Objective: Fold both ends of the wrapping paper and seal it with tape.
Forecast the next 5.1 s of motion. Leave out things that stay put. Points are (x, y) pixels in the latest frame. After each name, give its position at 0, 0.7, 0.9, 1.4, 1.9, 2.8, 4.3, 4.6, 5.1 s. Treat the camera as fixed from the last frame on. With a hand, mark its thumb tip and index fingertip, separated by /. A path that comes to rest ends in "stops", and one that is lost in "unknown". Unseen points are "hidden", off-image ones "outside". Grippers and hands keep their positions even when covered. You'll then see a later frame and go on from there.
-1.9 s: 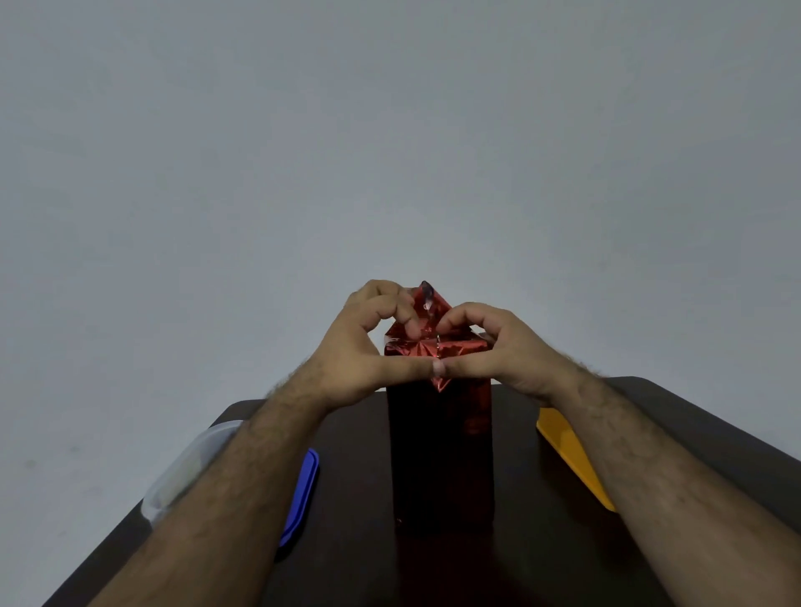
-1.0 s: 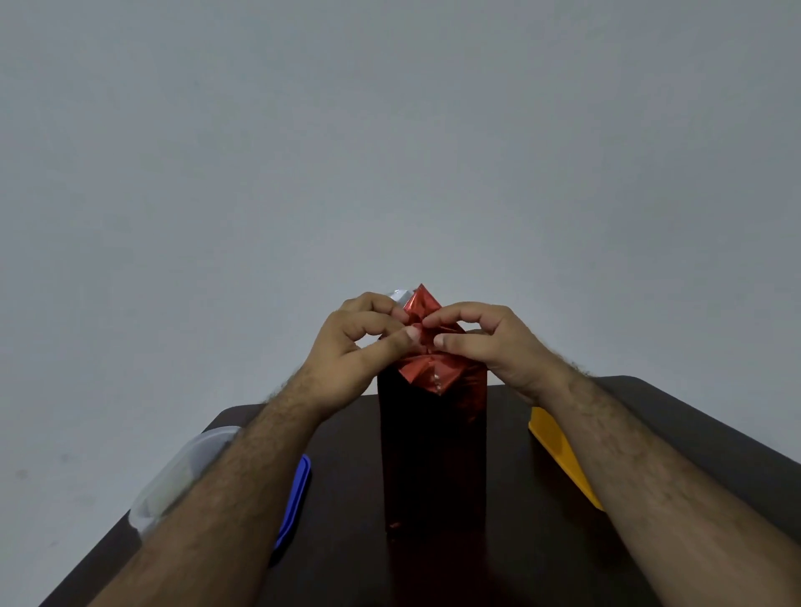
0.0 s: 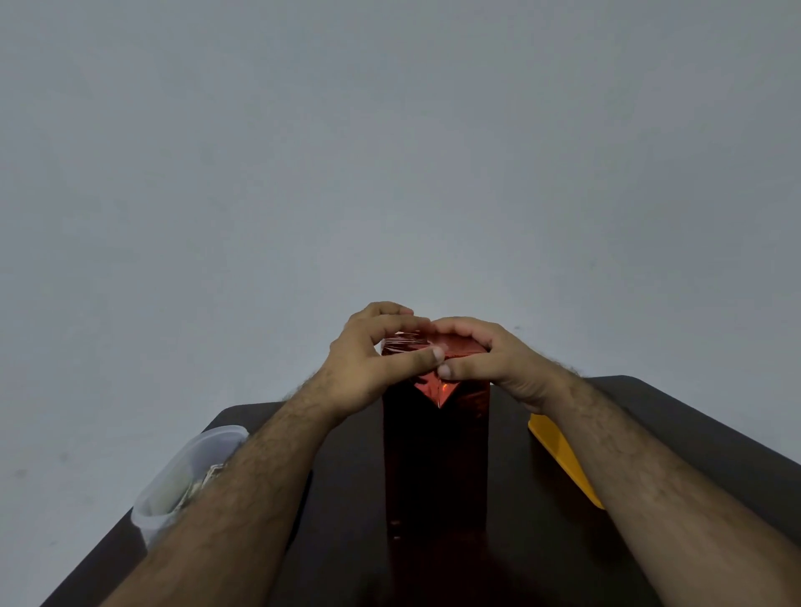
piece of clear tape: hidden hidden hidden (613, 418) (618, 429) (587, 420) (425, 344) (422, 344) (431, 344)
left hand: (437, 352)/(434, 325) (445, 361)/(432, 333) (446, 361)/(433, 332) (443, 358)/(430, 332) (437, 356)/(427, 331) (440, 358)/(429, 333) (446, 358)/(428, 341) (446, 357)/(429, 339) (445, 359)/(432, 335)
right hand: (442, 369)/(424, 330) (577, 365)/(602, 391) (631, 421)/(649, 428) (610, 429)/(610, 427) (631, 449)/(633, 430) (587, 408)/(587, 417) (421, 345)/(431, 335) (425, 344)/(428, 330) (436, 340)/(478, 324)

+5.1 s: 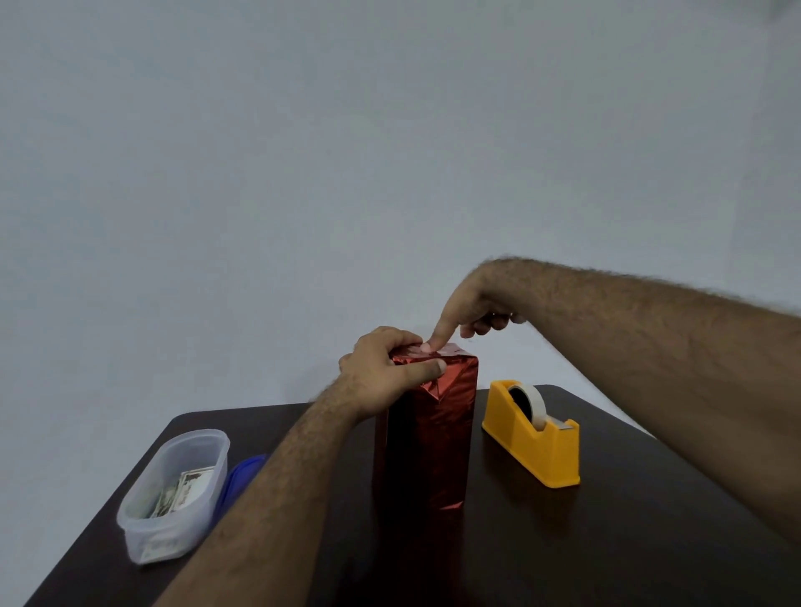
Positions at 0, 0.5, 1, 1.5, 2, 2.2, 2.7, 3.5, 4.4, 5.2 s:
box wrapped in red foil paper: (425, 429) (425, 427) (426, 431) (423, 427) (423, 427) (426, 424) (434, 424) (433, 422) (437, 420) (444, 416)
left hand: (444, 362)/(423, 342) (441, 361)/(418, 339) (442, 364)/(422, 342) (440, 362)/(424, 347) (440, 360)/(417, 339) (433, 338)/(422, 354) (379, 309)/(424, 341) (401, 337)/(400, 349) (384, 312)/(387, 309) (422, 335)/(418, 341)
right hand: (433, 346)/(468, 333) (420, 324)/(457, 337) (428, 344)/(483, 339) (411, 345)/(436, 328) (428, 276)/(428, 294) (419, 299)/(415, 318) (437, 370)/(423, 345) (445, 293)/(438, 281) (441, 297)/(434, 298) (449, 329)/(445, 313)

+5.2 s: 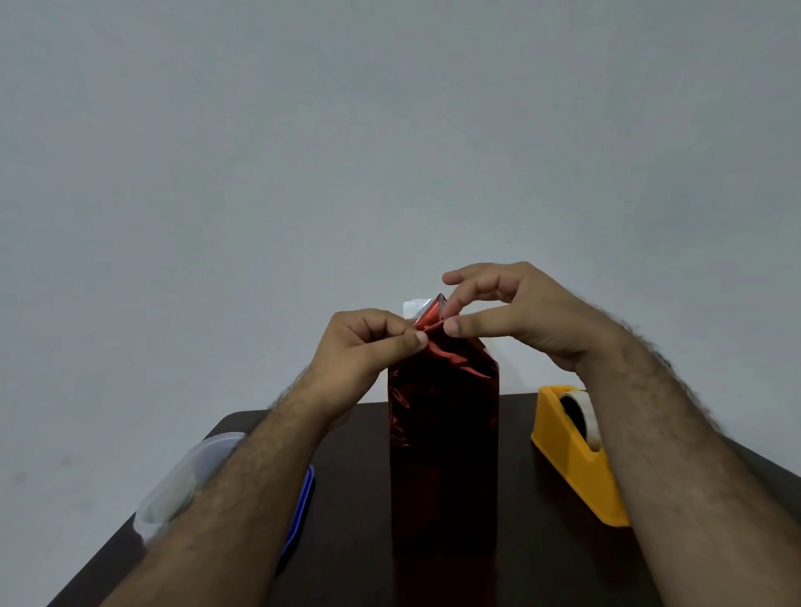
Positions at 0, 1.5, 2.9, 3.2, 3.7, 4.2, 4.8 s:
box wrapped in red foil paper: (444, 438) (446, 436) (436, 417) (443, 427) (436, 431) (450, 414) (421, 408)
left hand: (422, 340)/(418, 347) (427, 317)/(403, 308) (464, 361)/(445, 365) (436, 351)/(428, 363) (404, 341)/(397, 352) (397, 328)/(396, 337) (416, 340)/(407, 345)
right hand: (445, 334)/(445, 314) (461, 337)/(456, 304) (488, 321)/(468, 305) (480, 313)/(459, 303) (467, 387)/(444, 337) (460, 340)/(450, 305) (462, 391)/(444, 317)

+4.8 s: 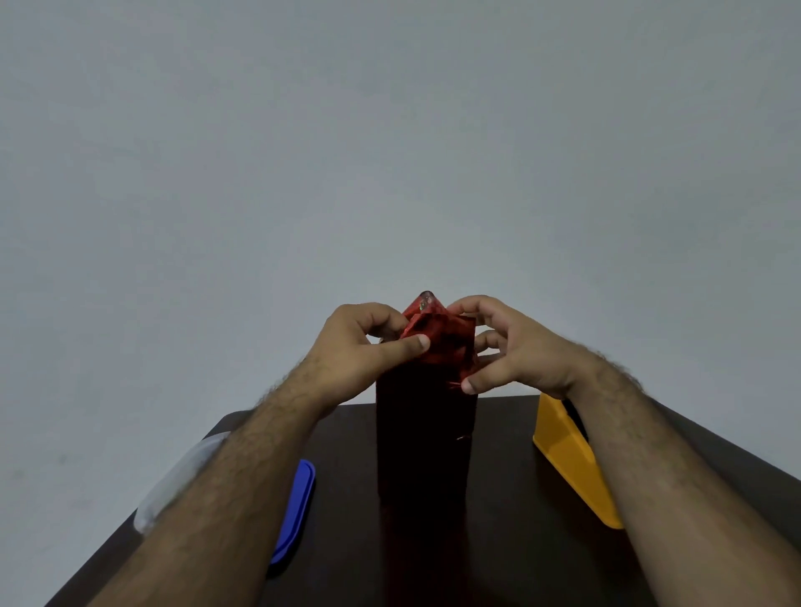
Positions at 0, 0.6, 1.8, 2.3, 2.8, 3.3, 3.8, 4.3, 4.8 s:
box wrapped in red foil paper: (424, 408) (428, 428) (442, 432) (450, 440) stops
left hand: (420, 339)/(412, 345) (396, 335)/(382, 300) (394, 349)/(365, 301) (412, 300)/(401, 306) (426, 329)/(427, 344) (429, 336)/(420, 323) (428, 327)/(424, 321) (424, 326)/(433, 339) (439, 333)/(435, 319)
right hand: (466, 391)/(448, 317) (427, 400)/(422, 313) (458, 350)/(445, 326) (454, 344)/(462, 350) (450, 340)/(453, 334) (462, 334)/(459, 335) (455, 326)/(453, 327) (456, 322)/(451, 326) (451, 324)/(457, 327)

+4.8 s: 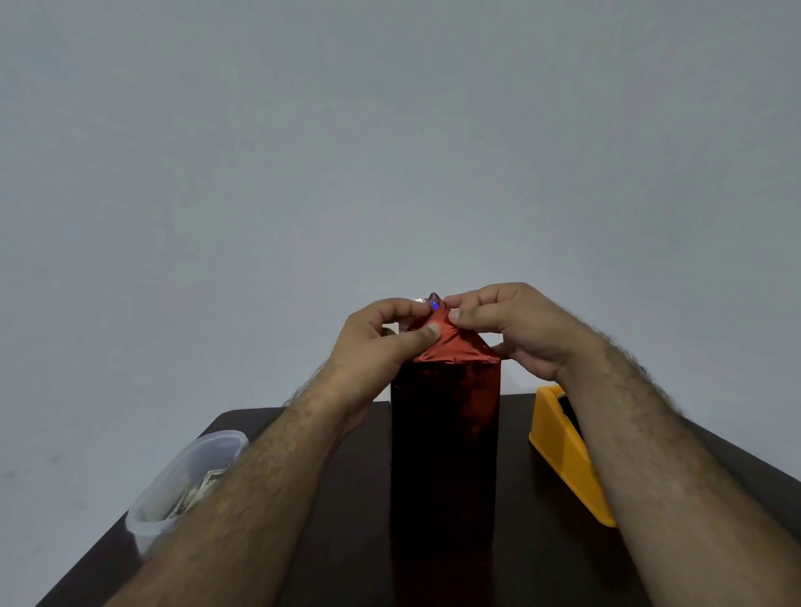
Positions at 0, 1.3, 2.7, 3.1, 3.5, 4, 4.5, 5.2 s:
piece of clear tape: hidden hidden hidden hidden (620, 428) (635, 451) (638, 469) (645, 478)
left hand: (435, 330)/(431, 316) (436, 344)/(455, 348) (484, 373)/(460, 347) stops
right hand: (448, 320)/(454, 323) (453, 353)/(462, 319) (631, 452)/(629, 448) (632, 456)/(621, 448) (628, 441)/(625, 444) (640, 452)/(639, 467) (637, 469)/(644, 481) (651, 470)/(642, 480)

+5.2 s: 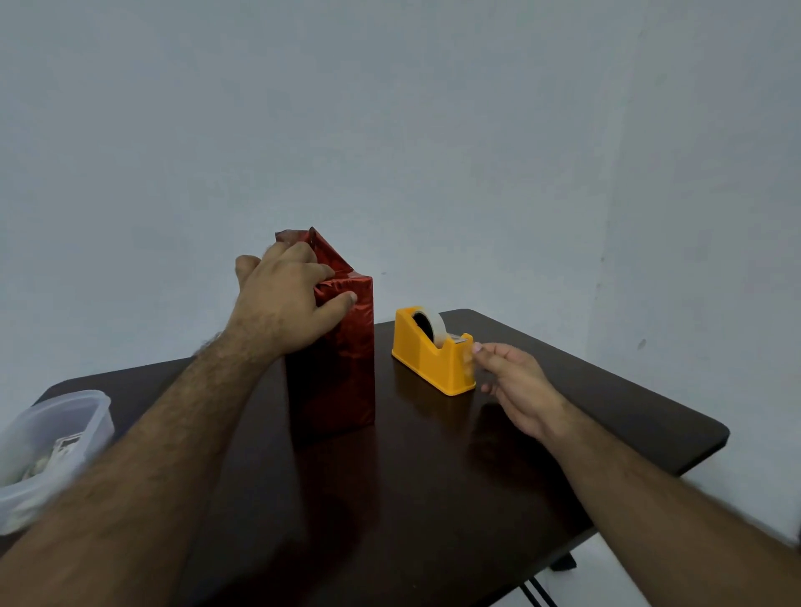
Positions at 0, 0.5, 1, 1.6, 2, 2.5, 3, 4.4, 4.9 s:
piece of clear tape: (469, 352) (369, 246) (337, 259) (339, 271) (344, 271) (341, 271) (338, 272) hidden hidden
left hand: (351, 289)/(332, 274) (351, 290)/(336, 273) (350, 288)/(338, 266) (345, 286)/(334, 267) (346, 288)/(333, 269) (346, 289)/(333, 270) (346, 290)/(333, 265) (344, 288)/(326, 256) (368, 287)/(347, 257)
right hand: (473, 347)/(468, 355) (386, 255)/(383, 258) (351, 261)/(349, 265) (349, 276)/(362, 269) (344, 268)/(376, 281) (343, 274)/(352, 292) (335, 262)/(333, 282) (394, 268)/(390, 284) (462, 327)/(474, 338)

